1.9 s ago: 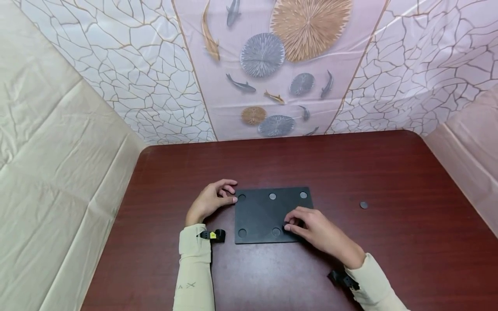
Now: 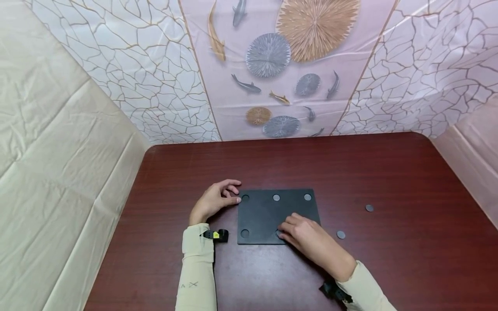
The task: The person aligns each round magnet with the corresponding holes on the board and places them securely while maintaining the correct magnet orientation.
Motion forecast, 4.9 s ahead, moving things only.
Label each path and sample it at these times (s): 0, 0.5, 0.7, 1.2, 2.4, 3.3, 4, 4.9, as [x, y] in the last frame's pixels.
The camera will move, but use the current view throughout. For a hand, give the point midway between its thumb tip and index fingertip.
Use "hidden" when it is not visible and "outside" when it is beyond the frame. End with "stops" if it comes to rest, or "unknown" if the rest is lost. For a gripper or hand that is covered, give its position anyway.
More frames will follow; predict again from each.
right hand: [282, 233] [281, 233] [281, 233] [285, 236] [326, 230] [340, 233] [343, 236] [341, 233]

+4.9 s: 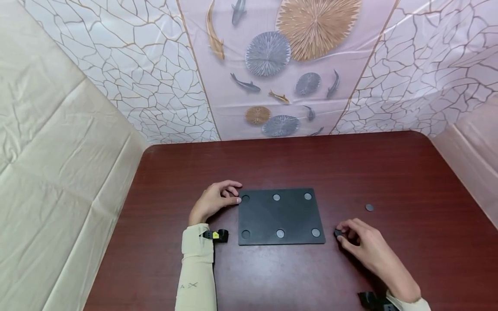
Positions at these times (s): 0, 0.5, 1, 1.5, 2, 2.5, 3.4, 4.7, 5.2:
round gray magnet: [338, 232] [336, 229] [327, 227] [311, 222] [296, 215] [284, 211] [266, 205] [251, 197] [246, 197]
right hand: [341, 233] [338, 228] [328, 226] [312, 222] [298, 216] [286, 212] [269, 204] [254, 197] [250, 199]

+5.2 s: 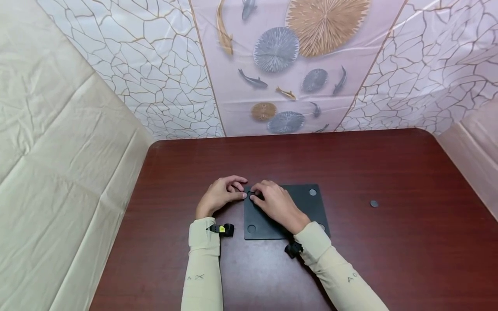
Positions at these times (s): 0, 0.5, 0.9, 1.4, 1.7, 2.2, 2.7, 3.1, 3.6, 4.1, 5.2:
right hand: [255, 194] [255, 195] [254, 192] [260, 196] [269, 196] [283, 197] [300, 200] [315, 200] [332, 200] [346, 199] [377, 197]

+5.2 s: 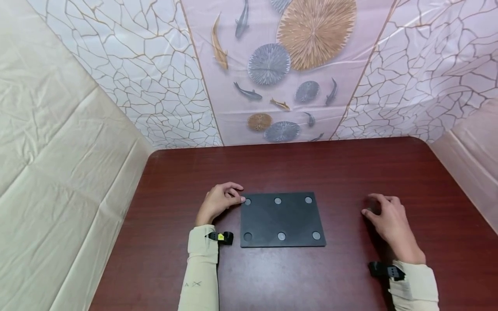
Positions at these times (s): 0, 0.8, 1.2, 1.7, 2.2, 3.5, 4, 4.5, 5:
round gray magnet: hidden [368, 210] [367, 210] [364, 208] [359, 205] [334, 207] [323, 209] [316, 210] [307, 212]
right hand: [370, 203] [370, 210] [369, 212] [366, 208] [363, 206] [336, 208] [325, 211] [318, 212] [309, 213]

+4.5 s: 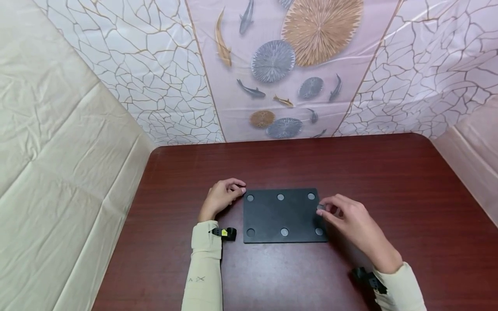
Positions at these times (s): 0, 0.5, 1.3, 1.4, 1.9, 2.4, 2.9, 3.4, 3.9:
round gray magnet: [321, 207] [312, 209] [298, 212] [296, 213] [291, 214] [285, 216] [278, 218] [274, 221] [267, 224]
right hand: [321, 209] [313, 210] [299, 214] [298, 214] [292, 215] [287, 218] [281, 220] [276, 222] [269, 224]

